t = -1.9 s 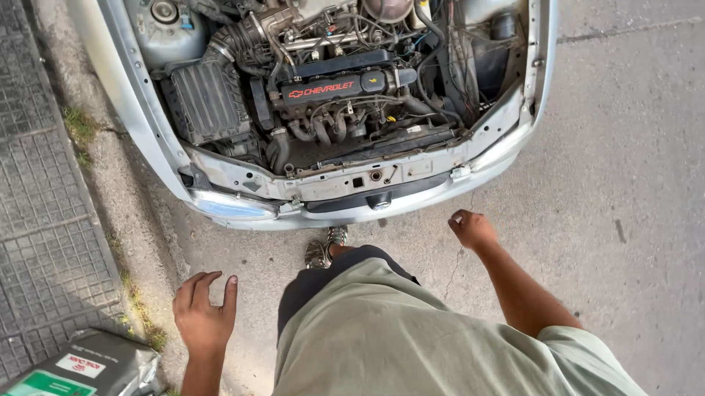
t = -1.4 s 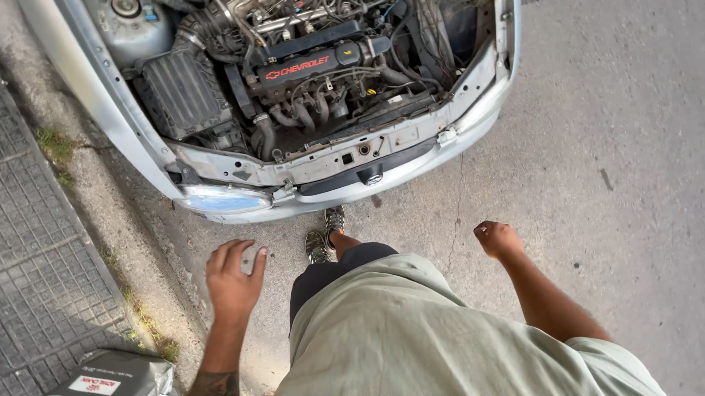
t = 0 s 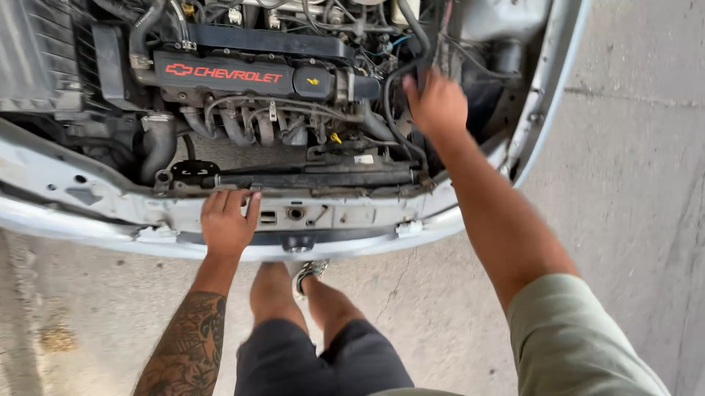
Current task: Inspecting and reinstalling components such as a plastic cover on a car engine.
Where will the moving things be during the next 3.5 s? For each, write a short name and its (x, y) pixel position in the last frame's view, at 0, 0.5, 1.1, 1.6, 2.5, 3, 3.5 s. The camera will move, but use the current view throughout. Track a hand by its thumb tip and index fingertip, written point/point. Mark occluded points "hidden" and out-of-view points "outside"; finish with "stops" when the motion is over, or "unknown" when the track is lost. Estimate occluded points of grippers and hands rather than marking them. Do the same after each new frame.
left hand: (257, 194)/(247, 196) (251, 170)/(244, 176) (247, 167)/(243, 170) (248, 169)/(242, 172) (246, 169)/(242, 173) (243, 169)/(236, 170) (242, 177)/(233, 180)
right hand: (406, 77)/(422, 79) outside outside outside outside unknown

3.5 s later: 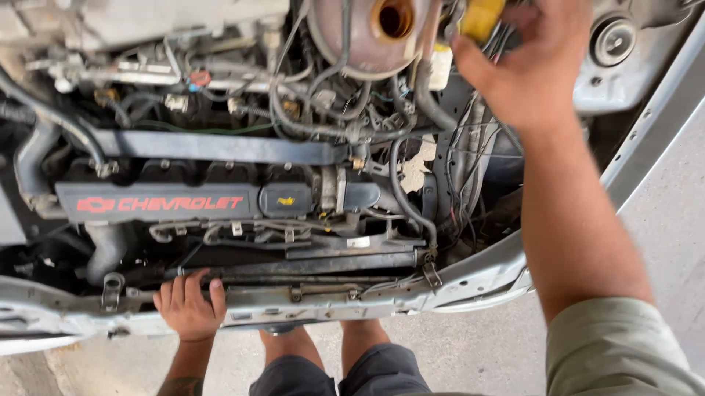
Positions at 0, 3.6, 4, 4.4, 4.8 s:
yellow coolant reservoir cap: (481, 18) hidden (455, 31) (447, 37) (439, 17)
left hand: (215, 280)/(206, 271) (244, 290)/(234, 277) (252, 295)/(241, 282) (256, 296)/(244, 283) (260, 293)/(247, 282)

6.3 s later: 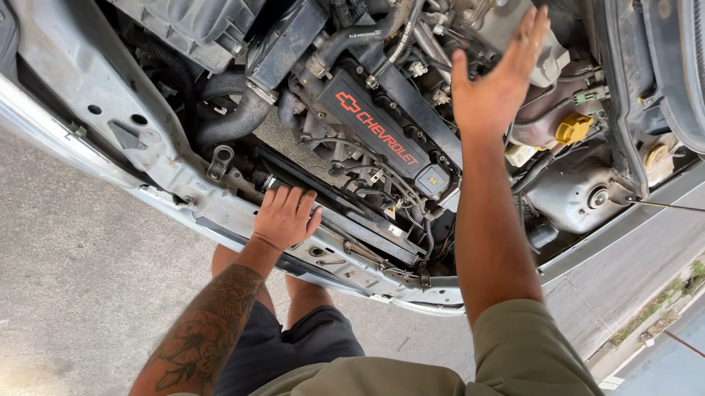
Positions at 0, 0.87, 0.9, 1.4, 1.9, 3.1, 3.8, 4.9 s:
left hand: (321, 207)/(311, 194) (320, 205)/(315, 192) (321, 205)/(314, 193) (317, 209)/(309, 195) (319, 199)/(311, 193) (324, 185)/(316, 191) (313, 183)/(307, 186) (308, 178)/(303, 180)
right hand: (459, 46)/(527, 17) (503, 96)/(510, 90) (505, 98)/(514, 89) (433, 222)/(436, 226) (414, 247)/(416, 249) (380, 238)/(382, 244) (372, 234)/(373, 238) (374, 229)/(373, 233)

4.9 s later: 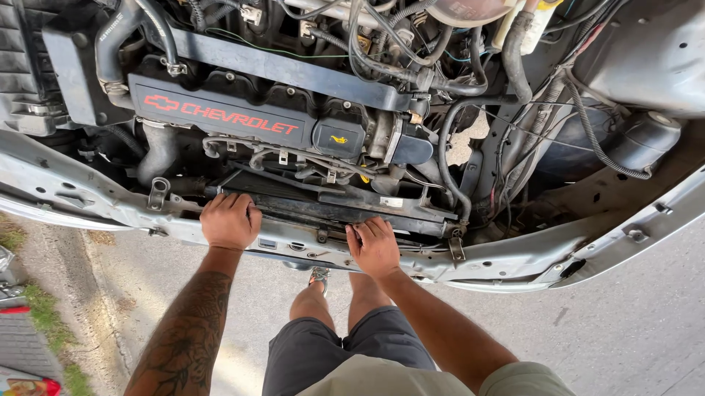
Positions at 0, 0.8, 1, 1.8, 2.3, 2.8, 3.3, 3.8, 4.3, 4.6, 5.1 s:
long black plastic cover strip: (336, 84) (336, 84) (336, 84) (336, 84) (336, 84) (317, 68) (317, 68) (372, 119) (428, 148) (437, 149) (432, 158)
short black plastic cover strip: (226, 54) (226, 54) (226, 54) (226, 54) (226, 54) (226, 54) (226, 54) (260, 45) (238, 48) (247, 51) (335, 52)
left hand: (250, 206)/(248, 209) (249, 206)/(246, 210) (249, 207)/(245, 212) (244, 206)/(240, 211) (240, 209)/(236, 212) (232, 214)/(230, 222) (212, 198)/(209, 195) (230, 37)/(231, 31) (199, 16)/outside (211, 32)/(228, 15) (291, 45)/(310, 34)
right hand: (349, 227)/(355, 230) (347, 229)/(354, 232) (348, 229)/(354, 232) (341, 231)/(348, 234) (252, 150)/(259, 146) (296, 94)/(266, 44) (269, 73)/(260, 49) (332, 108)/(342, 77) (419, 132)/(445, 115) (428, 125)/(454, 104) (422, 139)/(452, 110)

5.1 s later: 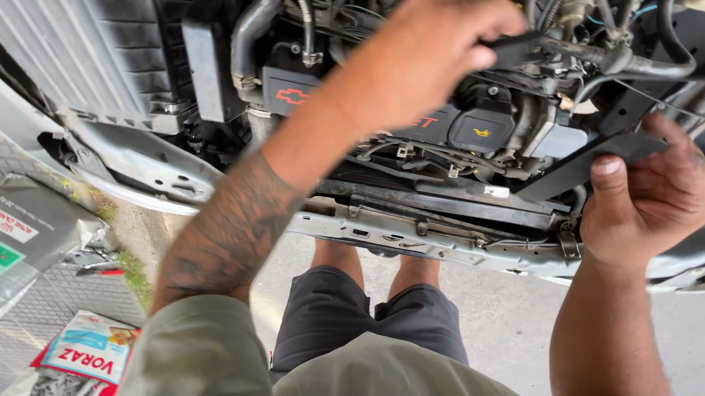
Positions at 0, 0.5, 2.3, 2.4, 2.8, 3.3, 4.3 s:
long black plastic cover strip: (586, 165) (463, 168) (267, 198) stops
short black plastic cover strip: (509, 51) (402, 177) (264, 203) stops
bundle of black and green wires: (451, 50) (451, 50) hidden (417, 46) (411, 61) stops
left hand: (480, 59)/(501, 41) (381, 199)/(394, 161) (280, 200)/(275, 192) (280, 199)/(275, 191) stops
right hand: (604, 160)/(659, 127) (431, 184)/(455, 169) unknown

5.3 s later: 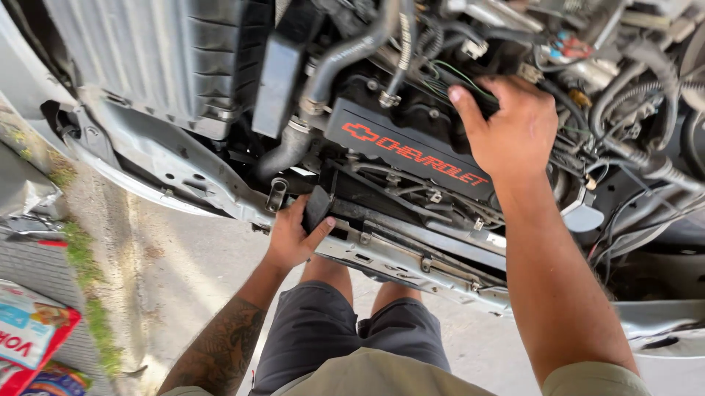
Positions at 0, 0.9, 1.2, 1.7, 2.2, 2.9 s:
long black plastic cover strip: (317, 209) (329, 205) (323, 203) (322, 198) (326, 195) (316, 188)
bundle of black and green wires: (501, 110) (515, 97) (521, 94) (529, 65) (553, 71) (524, 72)
left hand: (331, 219)/(317, 203) (333, 216)/(325, 190) (329, 214)/(321, 188) (328, 209)/(321, 183) (337, 210)/(330, 185) (330, 188)/(324, 173)
right hand: (454, 89)/(478, 86) (477, 80)/(499, 81) (487, 72)/(503, 81) (488, 43)/(518, 75) (521, 41)/(548, 100) (504, 49)/(514, 62)

